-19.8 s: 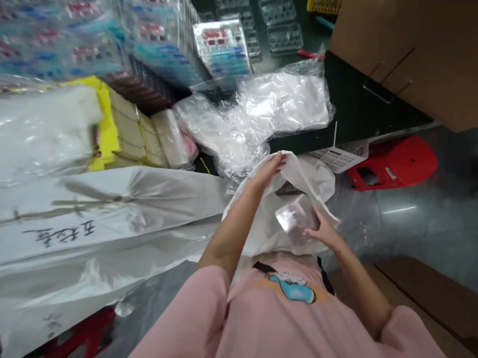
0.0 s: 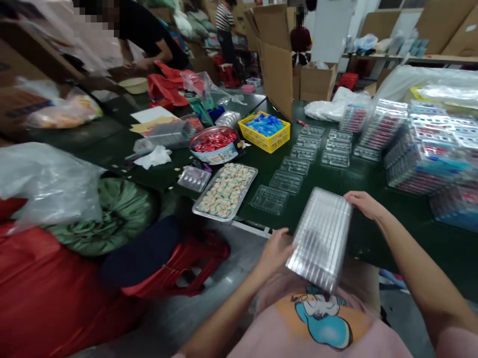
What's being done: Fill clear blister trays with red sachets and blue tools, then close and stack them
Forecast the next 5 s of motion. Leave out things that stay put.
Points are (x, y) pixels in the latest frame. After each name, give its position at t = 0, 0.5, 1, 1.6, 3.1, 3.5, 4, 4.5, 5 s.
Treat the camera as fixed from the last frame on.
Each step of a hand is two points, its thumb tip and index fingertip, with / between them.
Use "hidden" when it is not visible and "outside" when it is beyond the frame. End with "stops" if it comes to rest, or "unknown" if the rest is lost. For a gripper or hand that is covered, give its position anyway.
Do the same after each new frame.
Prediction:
tall stack of clear blister trays: (321, 239) (315, 236) (314, 234) (313, 231) (312, 234) (310, 234) (313, 231) (314, 230) (320, 233)
clear blister tray: hidden hidden (331, 176) (319, 183) (326, 167) stops
clear blister tray: hidden hidden hidden hidden (332, 182) (364, 184) (368, 168) (369, 162) (369, 162)
left hand: (295, 245)/(291, 231) (325, 186)/(314, 178) unknown
right hand: (342, 197)/(343, 200) (342, 193)/(343, 195) (339, 164)/(342, 169) (327, 187)/(323, 181) (338, 181)/(338, 183) (372, 171)/(368, 171) (349, 173)/(352, 169) (339, 184)/(336, 189) (340, 194)/(342, 196)

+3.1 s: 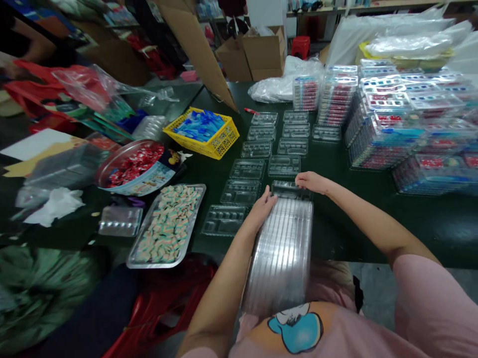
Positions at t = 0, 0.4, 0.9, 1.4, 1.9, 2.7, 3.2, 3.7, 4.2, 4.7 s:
tall stack of clear blister trays: (280, 255) (278, 255) (279, 253) (280, 251) (287, 254) (285, 255) (285, 255) (288, 256) (286, 262) (285, 272)
clear blister tray: (290, 189) (328, 176) (329, 156) (329, 149) stops
clear blister tray: hidden hidden hidden hidden hidden (333, 179) (328, 168) stops
clear blister tray: hidden hidden hidden hidden hidden hidden hidden hidden (293, 189) (282, 191)
left hand: (276, 195)/(268, 186) (276, 195)/(269, 186) (276, 193)/(273, 188) (276, 192)/(273, 189) (283, 194)/(275, 189) (282, 193)/(275, 188) (282, 195)/(276, 190) (284, 196)/(274, 190) (280, 202)/(277, 196) (272, 212)/(277, 215)
right hand: (297, 183)/(298, 185) (334, 160)/(330, 160) (313, 166)/(315, 160) (299, 187)/(298, 192) (300, 202)/(303, 203) (319, 183)/(319, 176) (299, 189)/(299, 190) (295, 204)/(297, 204) (295, 174)/(294, 179) (280, 213)/(285, 215)

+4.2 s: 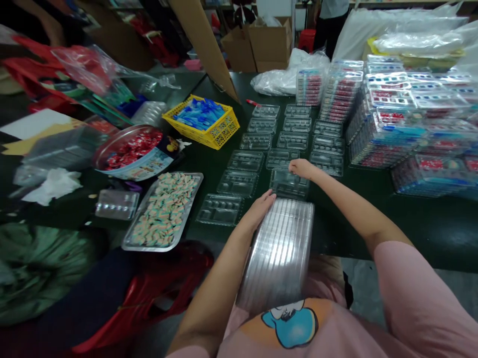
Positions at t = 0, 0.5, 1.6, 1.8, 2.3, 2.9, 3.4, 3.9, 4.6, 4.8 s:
tall stack of clear blister trays: (278, 254) (275, 263) (282, 273) (282, 271) (283, 270) (281, 271) (282, 272) (286, 276) (281, 274) (280, 272)
clear blister tray: (290, 183) (279, 184) stops
clear blister tray: hidden hidden hidden hidden (307, 217) (376, 194) (374, 178) stops
left hand: (275, 194)/(273, 189) (266, 203)/(271, 207) (282, 208)/(280, 200) (285, 207)/(281, 200) (287, 206)/(278, 197) (287, 205)/(284, 197) (289, 204)/(287, 199) (290, 210)/(286, 202) (287, 208)/(282, 199) (288, 208)/(282, 199)
right hand: (293, 168)/(291, 173) (274, 205)/(280, 207) (324, 180)/(322, 183) (301, 210)/(300, 213) (298, 210)/(301, 211) (373, 178)/(377, 180) (357, 192)/(358, 184) (305, 224)/(305, 224) (384, 201)/(386, 204) (382, 194)/(382, 198)

